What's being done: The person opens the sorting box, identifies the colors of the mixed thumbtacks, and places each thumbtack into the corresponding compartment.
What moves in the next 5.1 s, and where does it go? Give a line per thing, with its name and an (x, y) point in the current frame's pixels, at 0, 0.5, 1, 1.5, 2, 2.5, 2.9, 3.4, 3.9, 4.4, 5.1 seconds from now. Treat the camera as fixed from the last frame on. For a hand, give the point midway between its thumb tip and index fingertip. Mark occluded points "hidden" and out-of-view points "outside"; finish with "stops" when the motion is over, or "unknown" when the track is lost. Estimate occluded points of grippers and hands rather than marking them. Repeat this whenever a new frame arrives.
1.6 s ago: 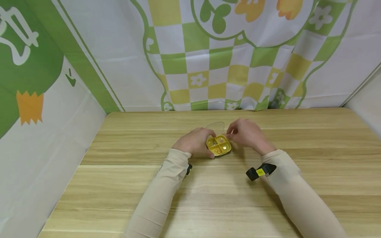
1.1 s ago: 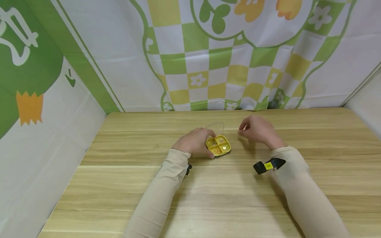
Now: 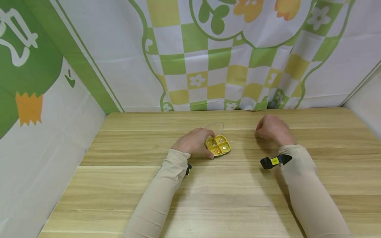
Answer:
small metal thumbtack: hidden hidden hidden hidden hidden (240, 133) (234, 135) (228, 137) (223, 139) stops
right hand: (250, 132) (252, 133) (253, 133) (254, 133) (243, 132) (235, 131) (229, 133) (224, 136) (220, 138) stops

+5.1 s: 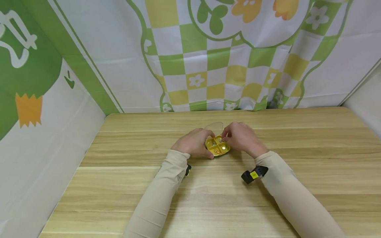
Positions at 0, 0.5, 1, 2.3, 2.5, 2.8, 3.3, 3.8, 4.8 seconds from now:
right hand: (217, 138) (218, 136) (216, 129) (217, 124) (217, 123) (218, 122) (215, 130) (215, 135) (218, 141)

